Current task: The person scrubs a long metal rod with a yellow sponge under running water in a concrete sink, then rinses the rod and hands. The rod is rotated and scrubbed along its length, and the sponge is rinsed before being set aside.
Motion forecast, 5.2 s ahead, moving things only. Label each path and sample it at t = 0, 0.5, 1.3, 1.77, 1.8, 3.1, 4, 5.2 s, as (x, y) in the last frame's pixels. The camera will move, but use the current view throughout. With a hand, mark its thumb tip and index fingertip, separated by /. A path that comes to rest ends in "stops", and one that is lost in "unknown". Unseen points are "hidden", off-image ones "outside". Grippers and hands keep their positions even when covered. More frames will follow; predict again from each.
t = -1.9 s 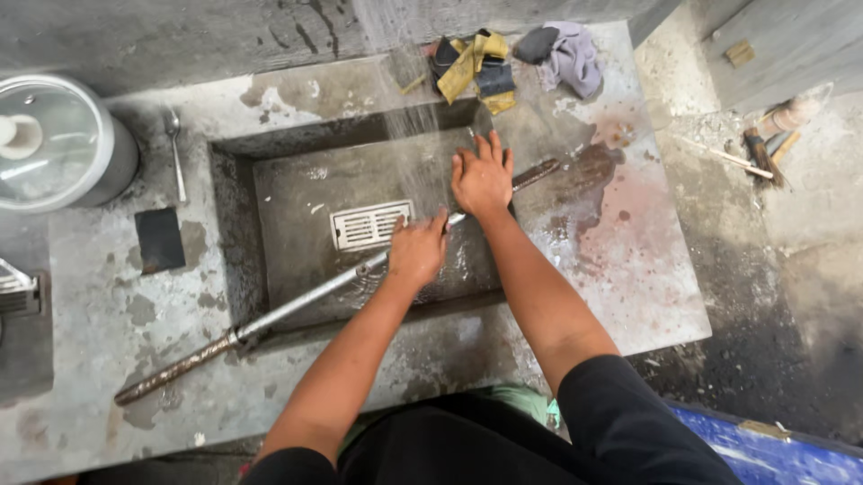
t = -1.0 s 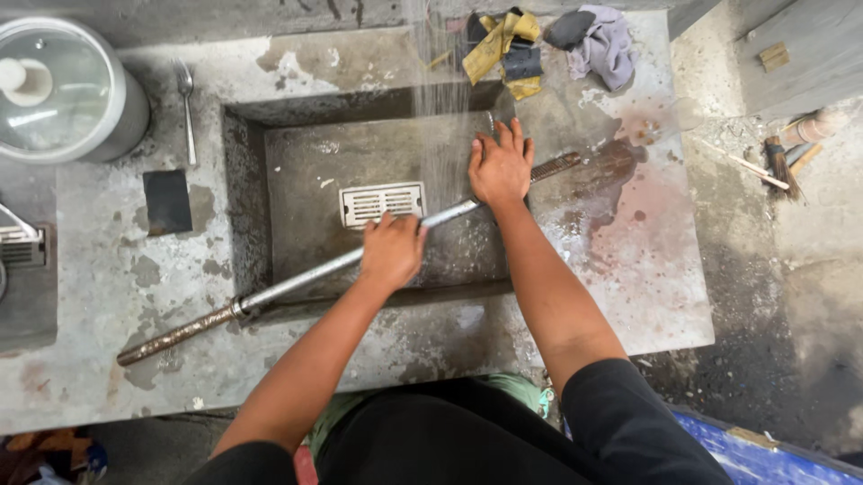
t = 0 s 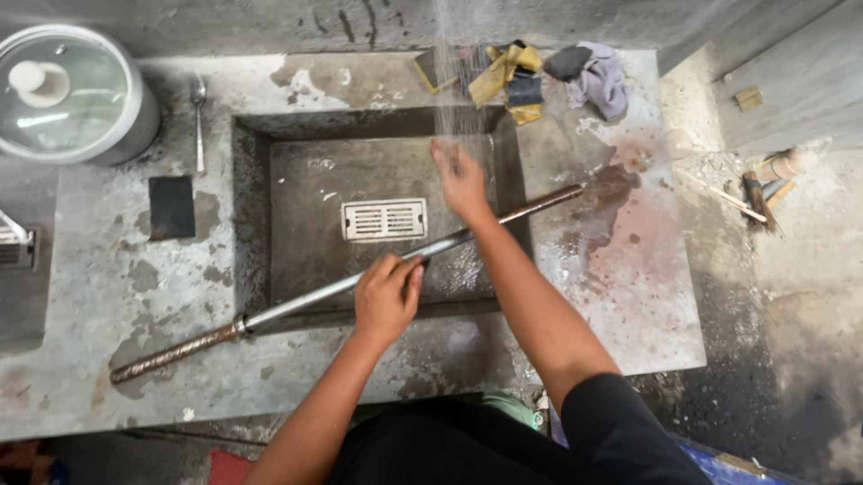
yellow sponge with dark scouring side: (437, 69) (429, 90) (466, 216) hidden hidden (473, 215) (462, 195) (457, 208)
small folded black sandpaper: (419, 260) (359, 350) (339, 357) stops
left hand: (416, 272)/(415, 263) (347, 340)/(340, 316) (466, 203)/(450, 211) (448, 169)/(432, 181) (447, 162)/(432, 178) (461, 168)/(442, 166) (451, 162)/(442, 183) (447, 176)/(436, 200)
right hand: (434, 147)/(432, 135) (426, 104)/(427, 76) (521, 188)/(471, 167) (511, 182)/(434, 171) (512, 183)/(436, 170) (504, 174)/(431, 162) (505, 177)/(438, 166) (452, 220)/(428, 214)

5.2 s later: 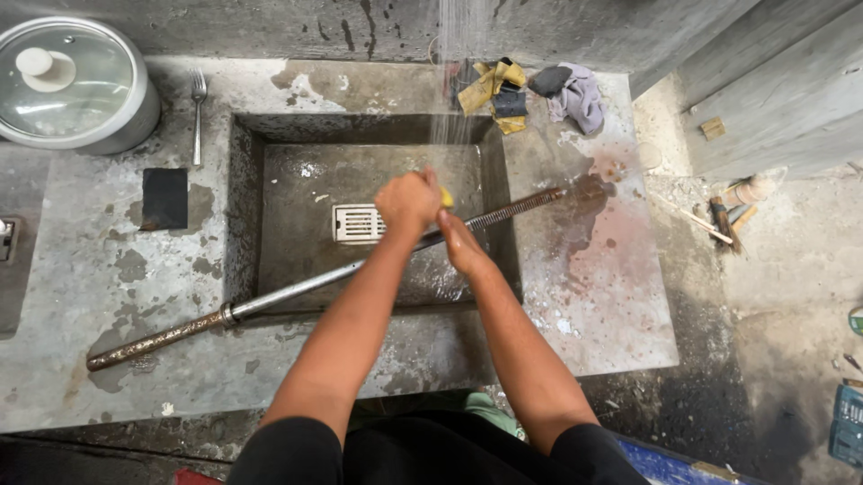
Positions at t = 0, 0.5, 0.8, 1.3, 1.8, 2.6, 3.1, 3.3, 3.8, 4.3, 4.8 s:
yellow sponge with dark scouring side: (444, 197) (435, 181) (452, 187) (430, 165) (475, 199) (466, 196) (450, 188) (449, 175) (450, 176) (460, 214) (470, 218)
left hand: (435, 166)/(422, 191) (422, 149)/(419, 175) (439, 148)/(434, 173) (424, 134)/(422, 161) (459, 164)/(443, 170) (453, 160)/(447, 187) (436, 147)/(437, 172) (438, 132)/(437, 166) (428, 135)/(428, 161) (452, 175)/(437, 176) (457, 174)/(438, 204)
right hand: (438, 207)/(414, 204) (476, 208)/(428, 192) (486, 204)/(430, 183) (490, 209)/(434, 189) (497, 165)/(432, 159) (465, 160)/(469, 148) (413, 181)/(425, 147) (449, 162)/(431, 155) (438, 183)/(405, 184) (450, 165)/(413, 154) (505, 176)/(438, 159)

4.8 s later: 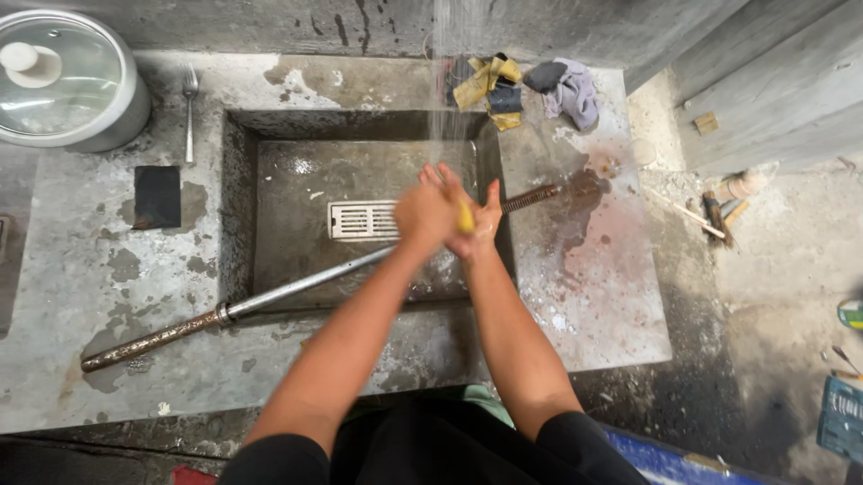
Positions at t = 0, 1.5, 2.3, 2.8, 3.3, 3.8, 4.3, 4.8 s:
yellow sponge with dark scouring side: (465, 216) (448, 192) (462, 184) (440, 177) (410, 165) (447, 227) (450, 221) (448, 212)
left hand: (453, 171)/(434, 201) (445, 155)/(433, 177) (467, 187)/(461, 160) (442, 181)/(437, 161) (415, 174)/(413, 151) (439, 238)/(446, 221) (440, 241)/(449, 216) (446, 220)/(446, 214)
right hand: (500, 173)/(433, 156) (401, 237)/(411, 192) (448, 160)/(475, 115) (426, 166)/(457, 119) (413, 207)/(460, 133) (440, 205)/(445, 130) (453, 192)/(469, 118) (440, 210)/(475, 134)

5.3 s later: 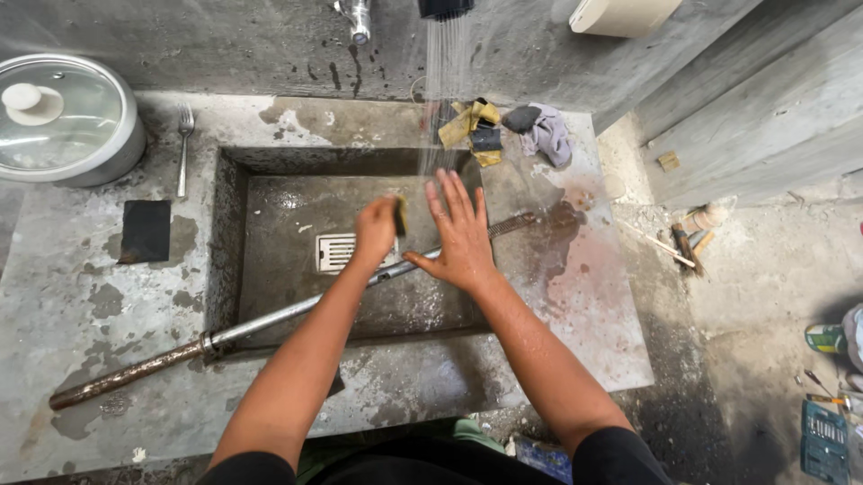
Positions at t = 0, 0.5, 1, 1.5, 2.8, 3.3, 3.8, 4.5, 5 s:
yellow sponge with dark scouring side: (401, 216) (479, 256) (447, 214) (405, 189) (404, 213) (450, 235) (457, 226) (389, 211) (351, 119)
left hand: (395, 187)/(404, 195) (470, 263)/(479, 258) (443, 219)/(442, 211) (403, 172)/(411, 181) (404, 175)/(407, 193) (450, 251)/(451, 234) (449, 242)/(454, 226) (393, 210)/(390, 213) (323, 197)/(303, 168)
right hand: (411, 256)/(432, 184) (415, 248)/(404, 199) (499, 212)/(452, 180) (484, 221)/(455, 194) (459, 220)/(439, 189) (517, 202)/(459, 175) (497, 188)/(440, 184) (440, 181)/(446, 172) (352, 337)/(351, 322)

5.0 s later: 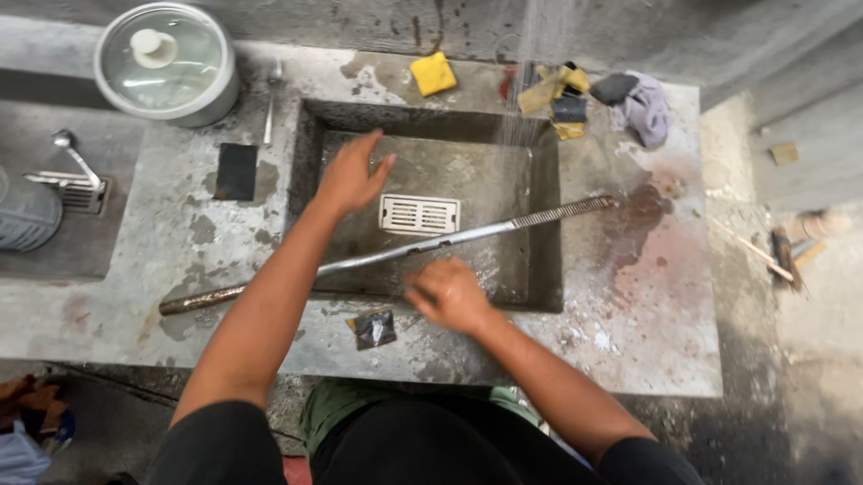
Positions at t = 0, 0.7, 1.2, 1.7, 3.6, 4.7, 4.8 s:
long metal rod with rusty ends: (391, 253) (361, 266) (353, 266) (351, 267) hidden (375, 239) (368, 242)
small folded black sandpaper: (374, 329) (507, 241) (478, 239) (468, 242) hidden (509, 187) hidden
left hand: (397, 154)/(380, 123) (357, 249)/(340, 241) (365, 247)/(340, 264) (353, 238)/(340, 260) unknown
right hand: (409, 294)/(410, 280) (521, 242)/(522, 233) (484, 238)/(486, 218) (485, 241)/(491, 218) unknown

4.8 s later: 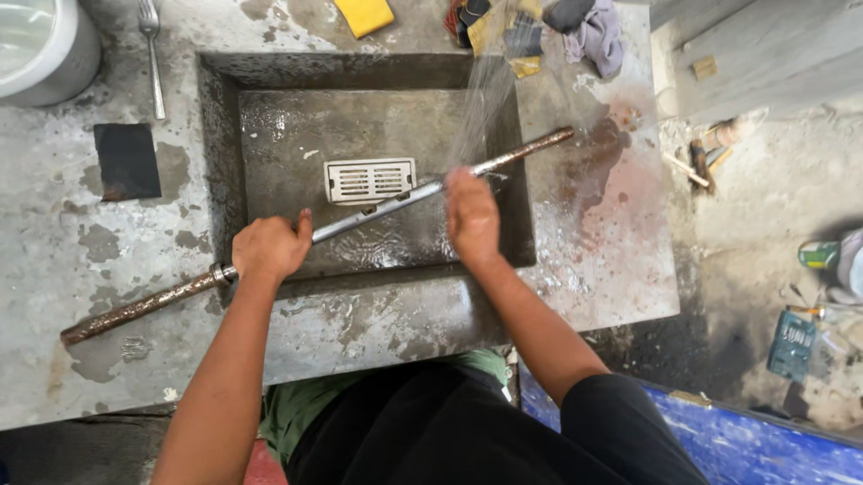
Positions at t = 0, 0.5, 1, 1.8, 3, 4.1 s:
small folded black sandpaper: hidden hidden hidden (414, 184) (493, 155) hidden
left hand: (306, 214)/(289, 242) (321, 216)/(292, 242) (343, 227)/(294, 237) stops
right hand: (457, 196)/(453, 183) (448, 201)/(444, 181) (473, 184)/(470, 165) (431, 199)/(427, 177) (488, 170)/(483, 156) (458, 174)/(458, 160)

